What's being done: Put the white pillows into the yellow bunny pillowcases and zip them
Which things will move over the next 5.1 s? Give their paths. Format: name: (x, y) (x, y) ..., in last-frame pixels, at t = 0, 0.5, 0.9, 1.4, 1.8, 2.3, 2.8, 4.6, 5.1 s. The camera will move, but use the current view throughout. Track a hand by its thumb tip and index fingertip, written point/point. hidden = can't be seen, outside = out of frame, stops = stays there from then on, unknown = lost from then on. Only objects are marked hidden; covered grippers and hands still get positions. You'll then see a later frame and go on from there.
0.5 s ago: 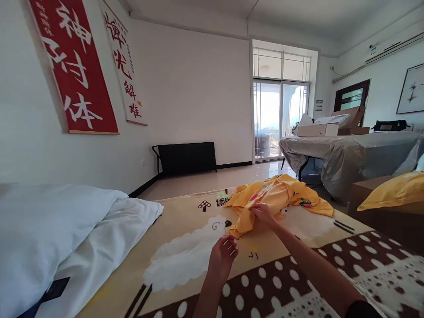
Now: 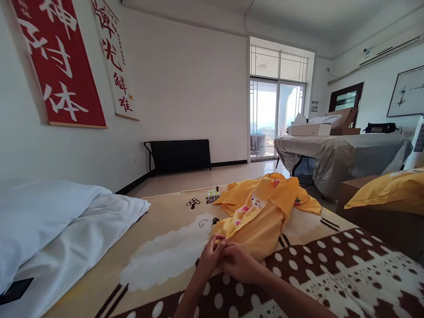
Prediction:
yellow bunny pillowcase: (260, 223) (252, 230) (235, 249) (232, 263) (237, 257) (269, 257) (193, 252) (228, 241) (237, 253)
right hand: (220, 261)/(215, 265) (241, 229)/(237, 232) (258, 227)/(254, 214) (277, 211)/(273, 209) (302, 197)/(305, 192) (332, 192)/(335, 188) (258, 212)/(259, 213) (281, 201)/(280, 198) (288, 207)/(283, 204)

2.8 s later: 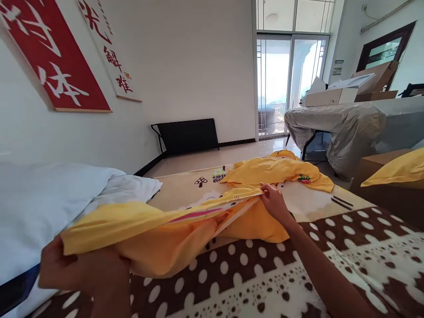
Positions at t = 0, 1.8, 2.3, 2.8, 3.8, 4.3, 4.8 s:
yellow bunny pillowcase: (192, 231) (228, 221) (238, 230) (246, 231) (258, 223) (248, 228) (215, 241)
left hand: (98, 226)/(96, 216) (145, 218)/(141, 223) (182, 221)/(182, 222) (197, 225)/(197, 225) (184, 230)/(186, 240) (184, 225)/(187, 235) unknown
right hand: (260, 193)/(261, 194) (286, 182)/(285, 179) (294, 187)/(289, 184) (292, 193)/(287, 191) (221, 254)/(214, 236) (226, 242)/(229, 247) (265, 207)/(265, 202)

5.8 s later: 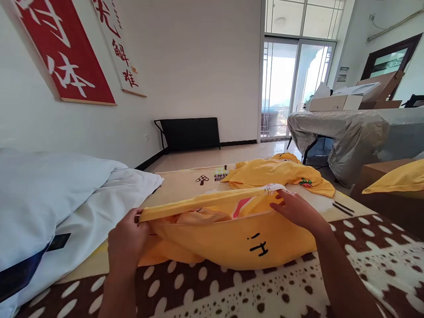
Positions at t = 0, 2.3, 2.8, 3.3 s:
yellow bunny pillowcase: (229, 231) (237, 221) (247, 222) (243, 299)
left hand: (145, 221)/(149, 214) (129, 159)/(129, 163) (141, 283)/(191, 243) outside

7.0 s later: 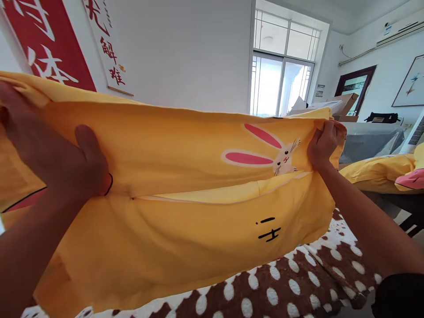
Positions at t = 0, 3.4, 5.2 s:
yellow bunny pillowcase: (185, 199) (230, 240) (230, 240)
right hand: (321, 131)/(317, 126) (295, 219)/(295, 224) (297, 236)/(297, 221)

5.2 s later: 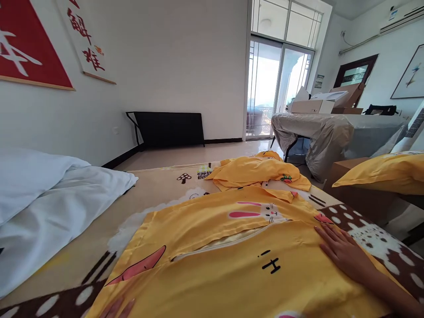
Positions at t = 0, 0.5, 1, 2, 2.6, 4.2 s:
right hand: (318, 247)/(314, 229) outside/(245, 292) (244, 295)/(228, 284) (281, 193)/(282, 186) (228, 212)/(224, 207) (276, 219)/(271, 210)

